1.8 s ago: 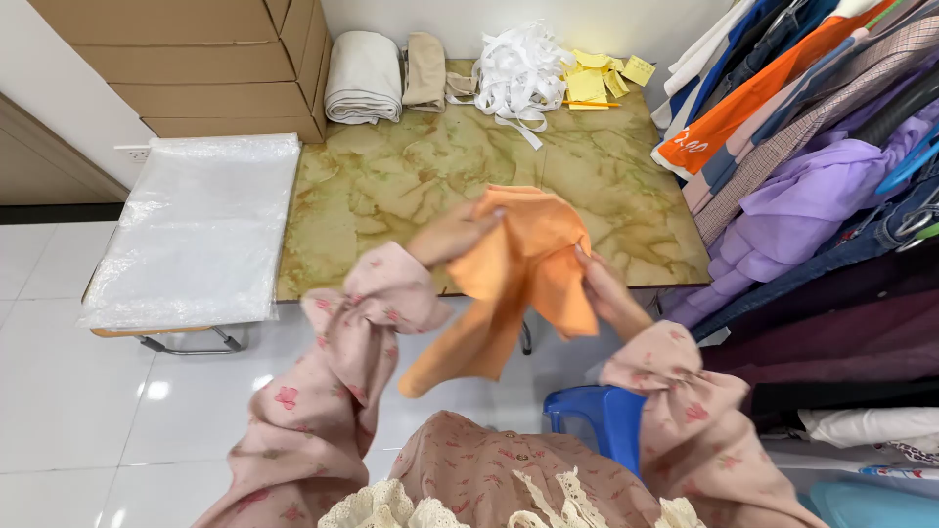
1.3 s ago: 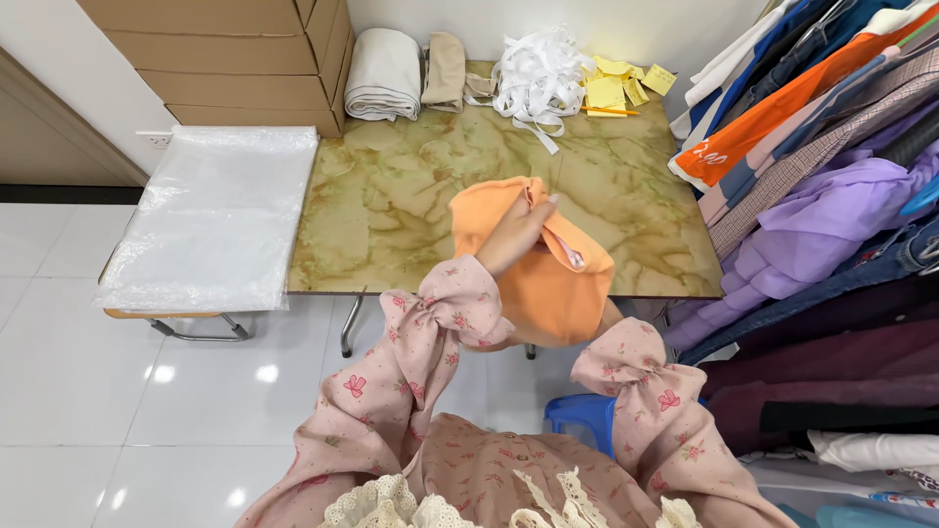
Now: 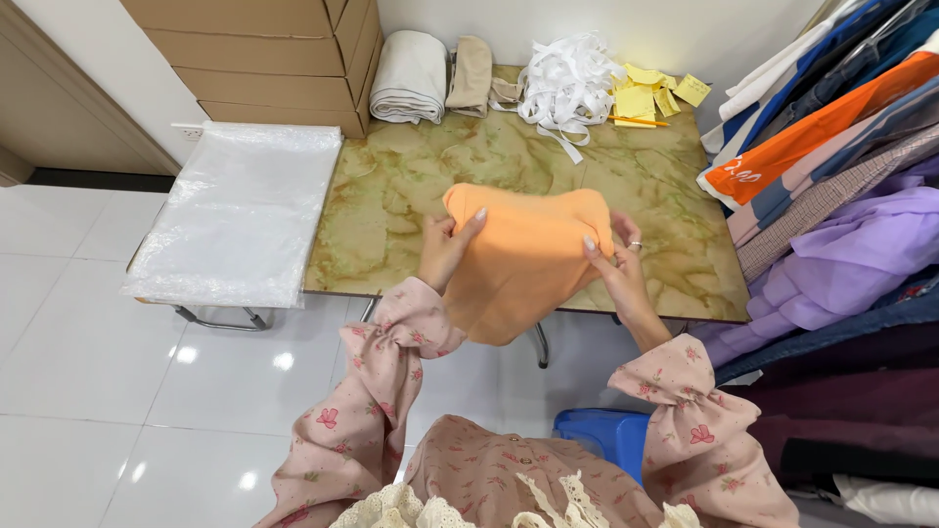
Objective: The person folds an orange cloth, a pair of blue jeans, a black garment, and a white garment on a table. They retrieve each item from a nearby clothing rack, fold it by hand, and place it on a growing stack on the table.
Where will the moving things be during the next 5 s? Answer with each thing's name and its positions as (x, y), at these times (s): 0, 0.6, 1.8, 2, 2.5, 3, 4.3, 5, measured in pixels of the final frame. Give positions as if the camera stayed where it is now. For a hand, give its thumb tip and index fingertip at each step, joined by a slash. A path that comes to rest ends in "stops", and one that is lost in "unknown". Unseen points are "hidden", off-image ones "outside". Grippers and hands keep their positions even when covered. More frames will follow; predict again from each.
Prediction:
orange cloth: (525, 249) (537, 267) (530, 273) (533, 266) (531, 275) (539, 281) (524, 270) (535, 264)
left hand: (483, 221)/(475, 226) (510, 229)/(473, 192) (483, 236)/(478, 203) (477, 232)/(452, 202) (497, 236)/(460, 199) (496, 265)/(474, 213) (445, 204)/(440, 208) (484, 242)/(450, 212)
right hand: (583, 241)/(584, 234) (589, 228)/(596, 208) (627, 240)/(612, 234) (608, 264)/(606, 245) (608, 244)/(597, 252) (612, 257)/(598, 259) (605, 231)/(617, 228) (613, 223)/(593, 234)

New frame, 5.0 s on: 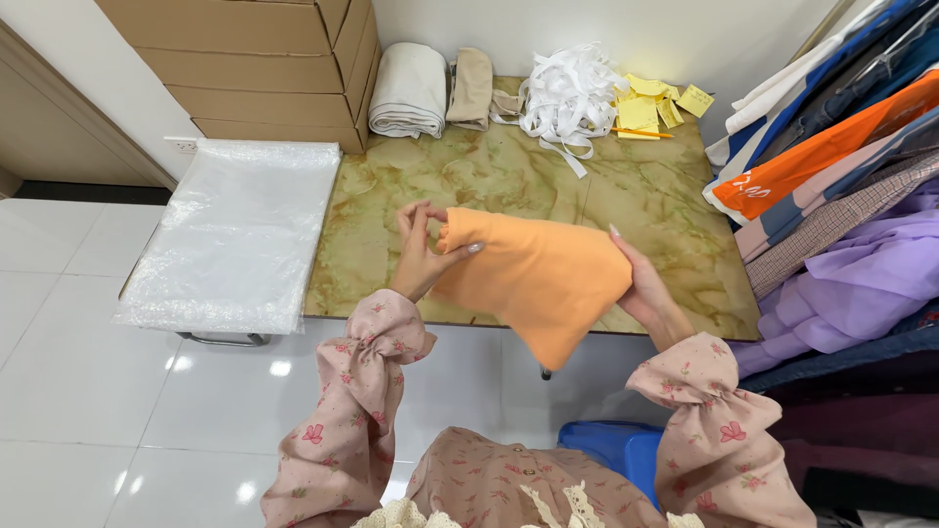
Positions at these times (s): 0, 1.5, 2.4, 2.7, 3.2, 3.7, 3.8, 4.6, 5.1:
orange cloth: (534, 271) (549, 265) (545, 230) (514, 171) (454, 127) (502, 77) (505, 94) (493, 103) (493, 103)
left hand: (482, 250)/(447, 220) (518, 248)/(488, 225) (475, 225)/(447, 221) (466, 156)/(480, 181) (455, 131)/(443, 137) (481, 98)/(475, 100) (487, 112)/(479, 113) (462, 125)/(462, 118) (466, 90)/(479, 91)
right hand: (612, 229)/(592, 239) (625, 252)/(610, 245) (594, 245)/(600, 230) (550, 220)/(549, 199) (460, 118)/(474, 130) (511, 87)/(523, 81) (513, 96)/(526, 96) (503, 94)/(504, 86) (631, 118)/(629, 112)

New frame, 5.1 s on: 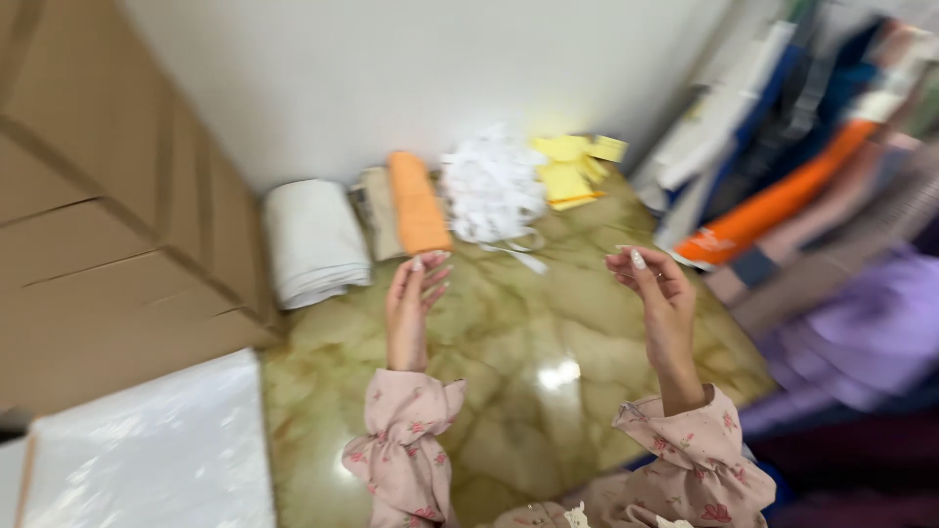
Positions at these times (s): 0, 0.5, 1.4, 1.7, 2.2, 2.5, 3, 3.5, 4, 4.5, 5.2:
blue jeans: (885, 369) (885, 369) (885, 369) (885, 369) (925, 349) (914, 348) (881, 348) (859, 341) (851, 344) (862, 357) (874, 356)
left hand: (420, 264)/(433, 254) (704, 339)/(717, 340) (915, 358)/(923, 372) outside outside outside outside outside outside outside outside
right hand: (635, 260)/(626, 249) outside outside outside outside outside outside outside outside outside outside

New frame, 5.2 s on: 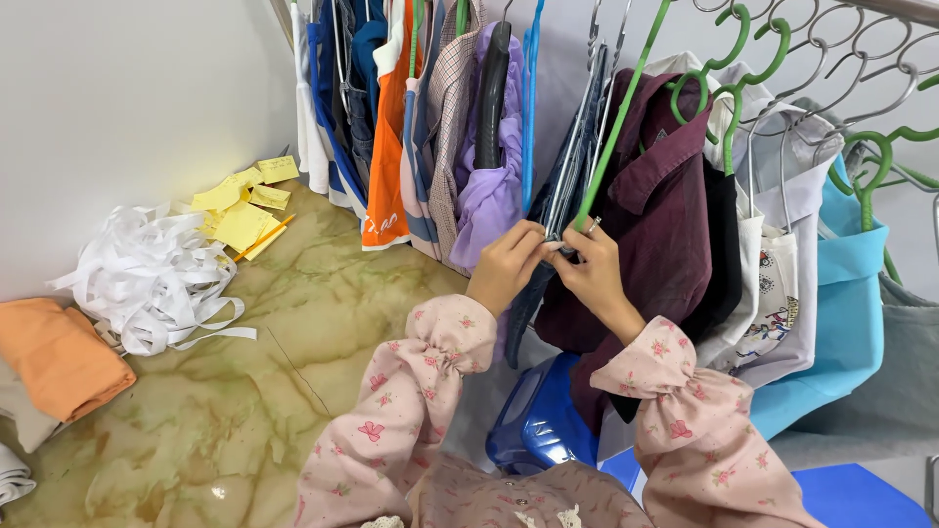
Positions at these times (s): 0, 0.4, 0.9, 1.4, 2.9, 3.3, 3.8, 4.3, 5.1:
blue jeans: (543, 249) (544, 250) (554, 238) (565, 240) (554, 265) (543, 276) (547, 262) (548, 276) (550, 320)
silver wire hanger: (575, 147) (574, 140) (578, 139) (564, 125) (565, 113) (537, 97) (528, 91) (540, 99) (539, 159)
left hand: (550, 241)/(544, 243) (547, 233)/(542, 239) (537, 227)/(534, 241) (502, 207)/(502, 230) (550, 183)/(566, 196) (503, 149)/(510, 171) (503, 149)/(513, 178) (511, 172)/(521, 191) (520, 238)/(538, 231)
right hand: (543, 242)/(568, 256) (533, 250)/(567, 263) (530, 253)/(565, 266) (569, 220)/(598, 231) (578, 161)/(598, 159) (561, 178)/(552, 153) (572, 176)/(555, 157) (564, 185)/(570, 172) (578, 229)/(583, 219)

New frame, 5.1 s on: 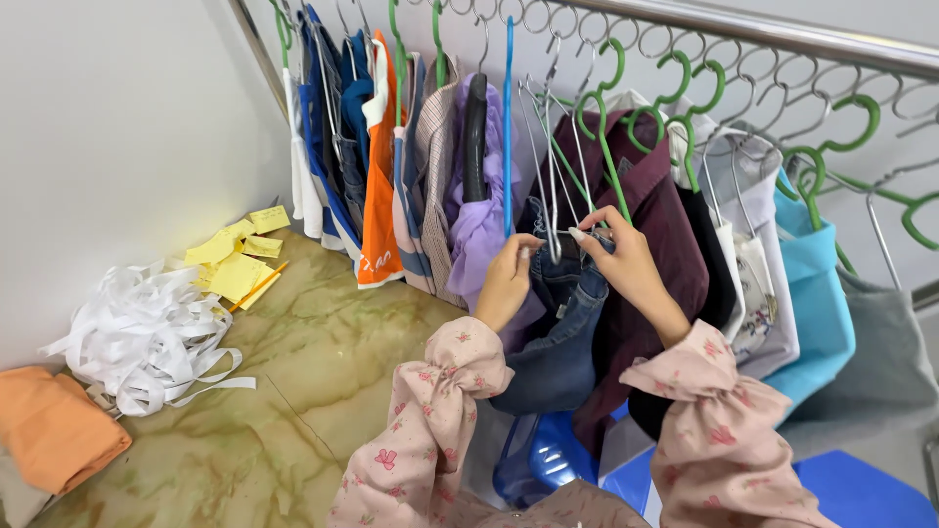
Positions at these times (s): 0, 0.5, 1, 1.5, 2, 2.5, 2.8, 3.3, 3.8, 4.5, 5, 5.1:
blue jeans: (560, 323) (518, 396) (452, 454) outside outside outside outside outside outside outside outside outside
left hand: (524, 248)/(540, 241) (560, 334)/(526, 300) (426, 412)/(414, 394) outside outside outside outside outside outside outside outside outside
right hand: (577, 235)/(581, 225) (520, 295)/(516, 285) (528, 427)/(489, 366) (451, 455)/(443, 440) outside outside outside outside outside outside outside outside/(295, 512)

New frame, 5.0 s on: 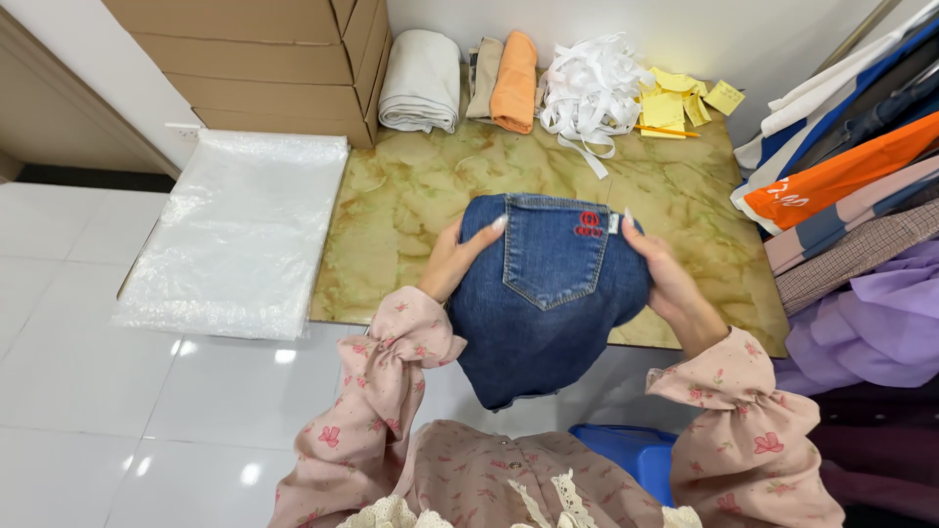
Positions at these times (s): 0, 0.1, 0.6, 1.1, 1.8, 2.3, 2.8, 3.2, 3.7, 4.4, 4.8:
blue jeans: (543, 293) (539, 288) (513, 293) (527, 284) (547, 278) (565, 298) (554, 298) (528, 273) (512, 271) (535, 276) (547, 268)
left hand: (515, 215)/(505, 222) (506, 202)/(496, 224) (500, 230)/(491, 238) (513, 266)/(478, 225) (505, 290)/(462, 202) (499, 288)/(499, 221) (513, 265)/(499, 235) (501, 196)/(490, 220) (502, 229)/(459, 206) (516, 297)/(469, 178) (499, 277)/(480, 207)
right hand: (614, 208)/(611, 243) (612, 230)/(607, 234) (574, 261)/(582, 246) (610, 247)/(588, 237) (609, 233)/(599, 242) (644, 249)/(631, 244) (622, 256)/(629, 231) (598, 240)/(604, 218) (600, 264)/(601, 236) (602, 238)/(592, 259) (629, 236)/(596, 257)

